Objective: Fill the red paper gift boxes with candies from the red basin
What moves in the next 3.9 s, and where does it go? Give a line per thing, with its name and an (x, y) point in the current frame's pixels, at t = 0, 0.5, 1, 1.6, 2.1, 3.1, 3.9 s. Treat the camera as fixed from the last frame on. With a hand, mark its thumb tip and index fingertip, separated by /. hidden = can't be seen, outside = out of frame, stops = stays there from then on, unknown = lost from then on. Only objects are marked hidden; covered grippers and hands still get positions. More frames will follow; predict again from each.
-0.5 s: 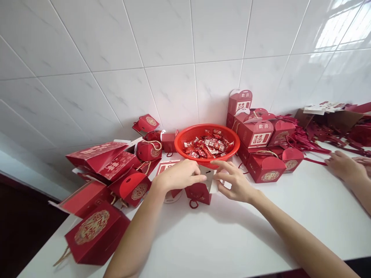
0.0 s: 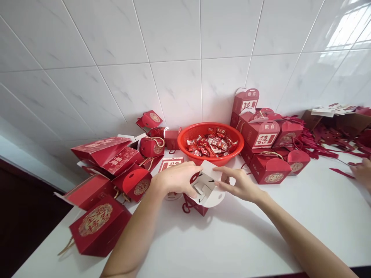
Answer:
red gift box with white interior and cord handles: (202, 192) (202, 195) (202, 191) (201, 189) (205, 186) stops
left hand: (195, 195)/(202, 178) (198, 176)/(192, 181) (192, 176)/(204, 173) (185, 179)/(196, 170) (199, 169)/(195, 169) unknown
right hand: (215, 184)/(210, 172) (214, 191)/(216, 181) (216, 187)/(221, 181) (218, 183)/(219, 177) (223, 175)/(223, 168) (236, 161)/(231, 161) (233, 147)/(231, 147)

